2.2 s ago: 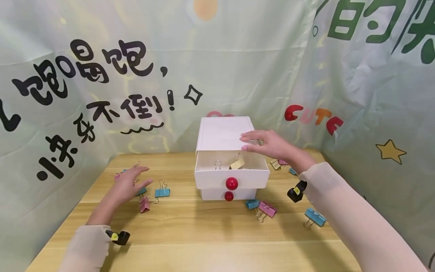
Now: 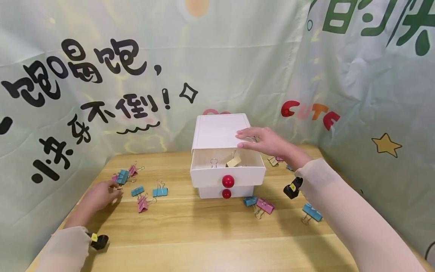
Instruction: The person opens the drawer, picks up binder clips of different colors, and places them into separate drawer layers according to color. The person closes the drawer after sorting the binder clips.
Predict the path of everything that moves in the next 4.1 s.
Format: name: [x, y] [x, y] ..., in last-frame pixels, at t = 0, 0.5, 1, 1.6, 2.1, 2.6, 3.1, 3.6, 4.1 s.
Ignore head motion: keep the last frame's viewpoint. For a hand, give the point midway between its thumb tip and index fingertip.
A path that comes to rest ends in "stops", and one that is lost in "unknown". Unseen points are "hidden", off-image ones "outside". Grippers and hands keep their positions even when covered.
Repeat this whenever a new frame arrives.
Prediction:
yellow binder clip: [117, 189] [125, 180] [140, 172] [157, 164] [172, 159] [195, 154] [213, 155] [206, 158] [204, 159]
left hand: [122, 191] [131, 183] [145, 174] [163, 166] [179, 161] [201, 157] [217, 160] stops

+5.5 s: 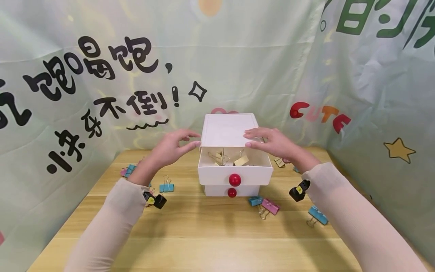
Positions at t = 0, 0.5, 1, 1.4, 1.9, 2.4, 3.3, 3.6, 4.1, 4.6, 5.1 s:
left hand: [203, 141] [210, 135] [219, 138] [223, 139] stops
right hand: [248, 141] [249, 141] [249, 141] [249, 141] [249, 141] [265, 137] [284, 155] [286, 159] [283, 161] [283, 159] [280, 163]

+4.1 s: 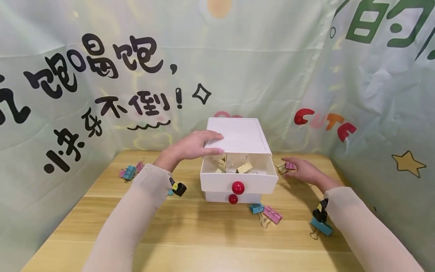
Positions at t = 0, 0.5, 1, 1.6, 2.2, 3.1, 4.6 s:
yellow binder clip: [282, 169] [282, 169] [281, 169] [280, 172] [281, 170] [288, 168] [280, 161]

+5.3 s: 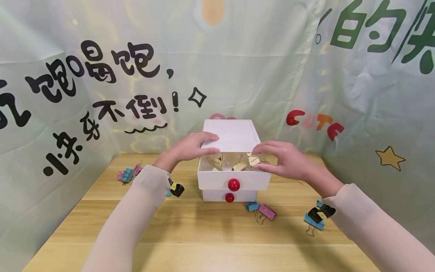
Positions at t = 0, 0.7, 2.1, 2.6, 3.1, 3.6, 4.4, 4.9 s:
white drawer with red knob: [234, 178] [234, 178] [234, 178] [234, 178] [234, 177] [234, 176] [233, 164] [233, 161]
right hand: [258, 164] [269, 158] [255, 187] [243, 192] [238, 182] [236, 181] [235, 166] [235, 162]

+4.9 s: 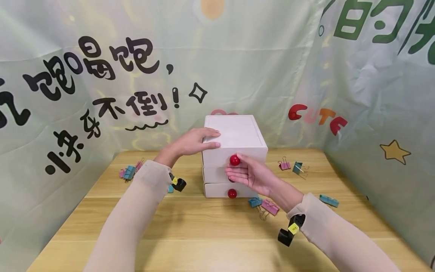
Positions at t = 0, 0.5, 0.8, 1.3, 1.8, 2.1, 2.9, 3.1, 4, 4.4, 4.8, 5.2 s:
white drawer with red knob: [234, 175] [234, 175] [234, 175] [234, 175] [233, 174] [233, 177] [234, 189] [235, 192] stops
right hand: [237, 159] [237, 158] [244, 164] [243, 179] [233, 177] [233, 179] [234, 198] [235, 202] [258, 208] [276, 200] [284, 198] [281, 202]

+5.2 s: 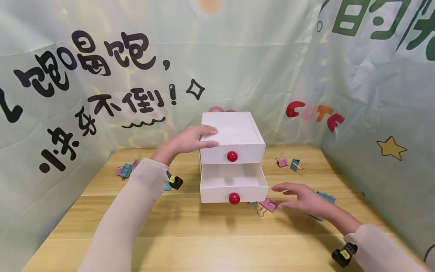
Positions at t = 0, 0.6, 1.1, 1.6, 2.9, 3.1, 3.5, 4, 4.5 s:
pink binder clip: [268, 205] [268, 205] [268, 206] [275, 209] [280, 196] [282, 191] [284, 180] [275, 174] [255, 175]
right hand: [279, 199] [272, 205] [270, 207] [277, 211] [284, 197] [285, 193] [288, 181] [279, 174] [257, 176]

